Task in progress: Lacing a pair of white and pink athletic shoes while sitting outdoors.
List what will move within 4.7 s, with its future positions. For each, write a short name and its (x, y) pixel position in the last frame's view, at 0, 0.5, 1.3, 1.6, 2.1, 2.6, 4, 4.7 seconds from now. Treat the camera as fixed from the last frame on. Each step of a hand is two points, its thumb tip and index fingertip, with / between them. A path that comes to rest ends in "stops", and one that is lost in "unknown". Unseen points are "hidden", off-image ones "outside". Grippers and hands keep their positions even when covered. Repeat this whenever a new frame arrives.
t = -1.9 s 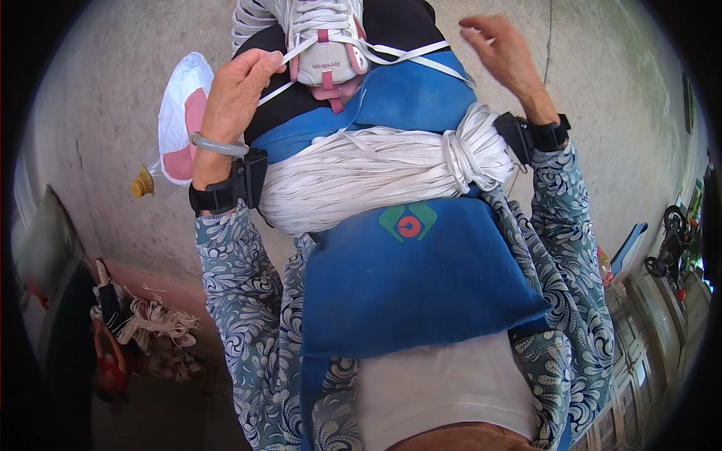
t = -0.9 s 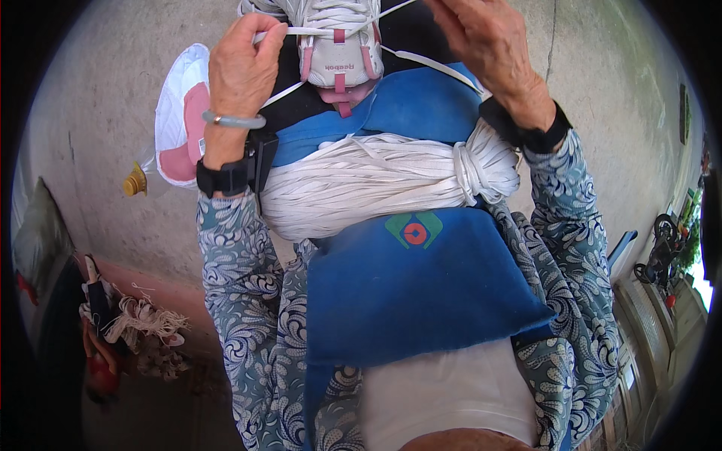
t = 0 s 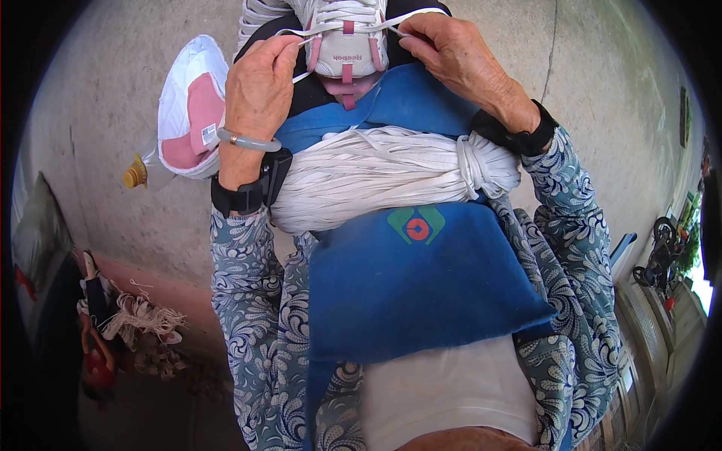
white and pink athletic shoe: (346, 41) (346, 41) (350, 39) (348, 40) (350, 26) (361, 3) outside outside
white flat shoelace: (347, 25) (349, 24) (351, 22) (348, 24) (351, 12) outside (368, 0) (372, 52)
left hand: (296, 44)/(294, 38) (302, 35)/(301, 26) (305, 22)/(299, 18) (312, 17)/(306, 15) (317, 31)/(311, 16) (325, 19)/(336, 5) (414, 174)/(420, 159) (445, 222)/(435, 227)
right hand: (408, 40)/(407, 34) (399, 36)/(403, 35) (401, 34)/(407, 34) (396, 23)/(410, 35) (377, 47)/(399, 32) (400, 21)/(413, 13) (403, 63)/(398, 82) (386, 57)/(377, 79)

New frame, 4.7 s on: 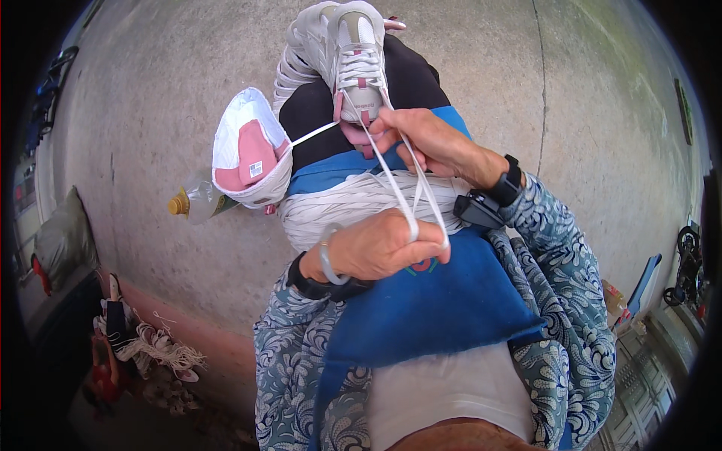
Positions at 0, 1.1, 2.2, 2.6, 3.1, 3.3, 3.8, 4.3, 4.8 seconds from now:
white flat shoelace: (375, 113) (369, 76) (365, 73) (362, 81) (358, 80) (348, 81) (361, 86) (363, 75) (365, 73)
left hand: (439, 242)/(434, 251) (363, 97)/(374, 88) (364, 119)/(379, 120) (356, 119)/(373, 127) (345, 115)/(361, 138) (315, 121)/(335, 136) (241, 167)/(269, 167) (83, 223)/(85, 216) (297, 112)/(303, 104)
right hand: (387, 116)/(382, 135) (387, 72)/(395, 71) (386, 83)/(399, 76) (392, 106)/(400, 106) (345, 170)/(353, 171) (373, 144)/(375, 153) (424, 71)/(413, 84) (429, 34)/(411, 30) (427, 43)/(403, 41)

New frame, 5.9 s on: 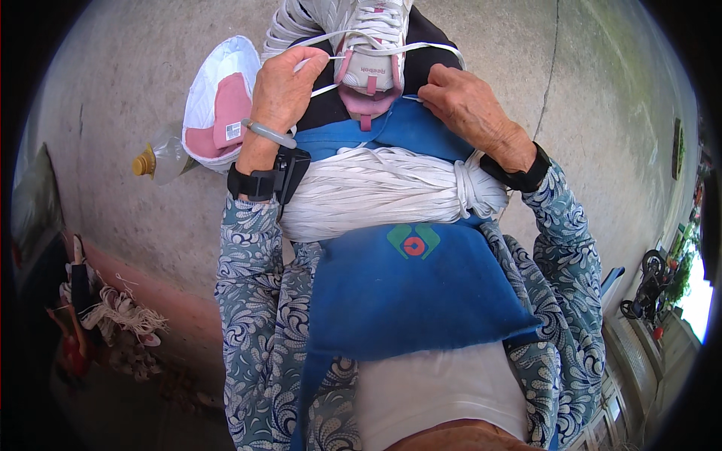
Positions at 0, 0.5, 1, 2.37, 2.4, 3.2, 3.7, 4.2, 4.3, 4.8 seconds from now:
white and pink athletic shoe: (373, 54) (373, 54) (373, 54) (375, 49) (378, 48) (382, 33) (380, 22) (381, 28) (381, 28) (371, 33)
white flat shoelace: (373, 45) (374, 45) (378, 46) (378, 45) (380, 44) (383, 23) (379, 26) (378, 37) (381, 41) (363, 45)
left hand: (325, 57)/(320, 57) (333, 51)/(326, 45) (335, 49)/(327, 48) (354, 61)/(344, 45) (358, 66)/(347, 48) (355, 51)/(364, 41) (387, 103)/(378, 94) (387, 77)/(405, 93) (397, 112)/(407, 130) (332, 123)/(340, 112)
right hand: (430, 101)/(429, 93) (427, 71)/(426, 66) (419, 60)/(419, 53) (406, 76)/(424, 58) (404, 80)/(425, 60) (406, 59)/(408, 48) (384, 58)/(375, 61) (388, 117)/(380, 104) (419, 56)/(417, 44) (385, 59)/(388, 48)

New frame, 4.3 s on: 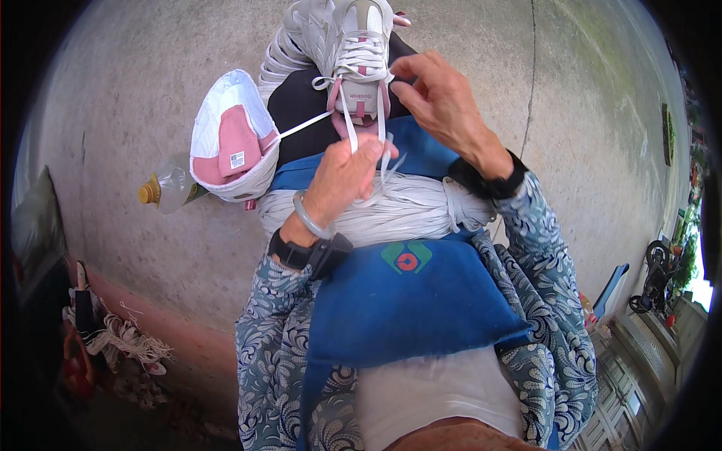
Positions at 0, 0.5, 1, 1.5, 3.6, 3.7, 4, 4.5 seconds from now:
white and pink athletic shoe: (362, 62) (352, 68) (357, 76) (364, 85) stops
white flat shoelace: (362, 74) (346, 80) (347, 84) (363, 73) (360, 80) stops
left hand: (382, 140)/(392, 156) (322, 155)/(330, 144) (340, 204)/(345, 217) (308, 217)/(319, 236) (293, 80)/(304, 86) (307, 91)/(315, 100) (318, 95)/(327, 101) (308, 94)/(304, 86)
right hand: (397, 86)/(396, 74) (367, 91)/(370, 80) (353, 70)/(344, 60) (389, 53)/(392, 48) (412, 116)/(405, 106) (409, 119)/(402, 110) (401, 103)/(397, 98) (405, 93)/(404, 86)

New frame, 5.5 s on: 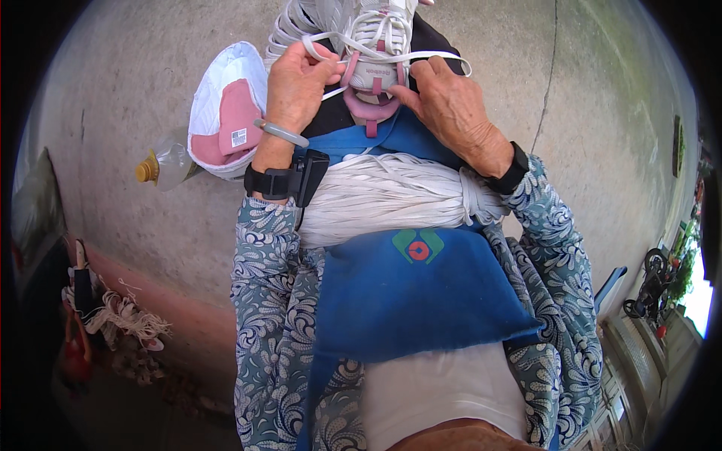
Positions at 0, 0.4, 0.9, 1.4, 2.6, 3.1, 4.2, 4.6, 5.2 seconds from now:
white and pink athletic shoe: (378, 59) (381, 49) (375, 54) (382, 48) (376, 49) (356, 45) (369, 45) stops
white flat shoelace: (379, 52) (385, 42) (378, 41) (384, 37) (370, 45) (353, 41) (366, 42) stops
left hand: (340, 57)/(335, 52) (352, 58)/(346, 52) (361, 63)/(349, 54) (357, 59)/(346, 56) (352, 91)/(344, 92) outside unknown
right hand: (402, 85)/(425, 74) (422, 77)/(429, 71) (397, 66)/(399, 58) (370, 83)/(380, 67) (390, 77)/(392, 78) (391, 61)/(394, 64) (405, 50)/(404, 58) stops

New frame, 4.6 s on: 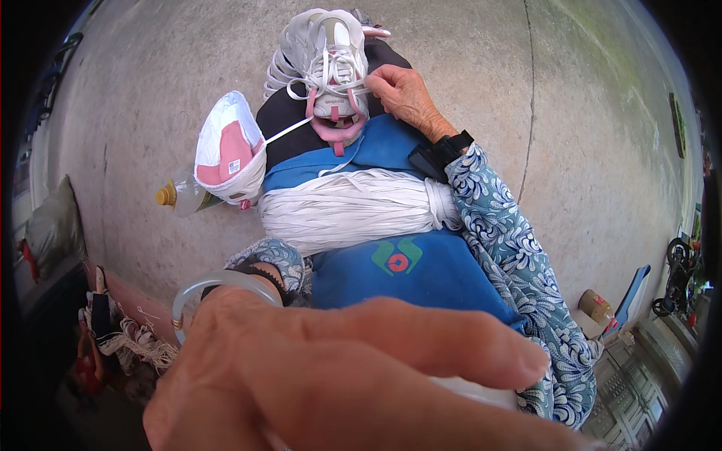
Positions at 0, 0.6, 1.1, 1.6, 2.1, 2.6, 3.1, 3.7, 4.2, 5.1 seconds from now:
white and pink athletic shoe: (336, 81) (336, 82) (334, 80) (347, 71) (330, 75) (335, 71) (333, 65) (313, 76) (305, 61) (318, 80)
white flat shoelace: (336, 79) (335, 80) (332, 77) (341, 70) (329, 76) (329, 76) (329, 76) (306, 83) (294, 54) (313, 58)
right hand: (370, 78)/(374, 88) (369, 79)/(373, 88) (371, 79)/(375, 89) (373, 73)/(375, 82) (373, 54)/(371, 53) (357, 49)/(361, 50) (353, 71)/(365, 53) (355, 66)/(343, 69) (329, 87)/(325, 47) (348, 118)/(352, 95)

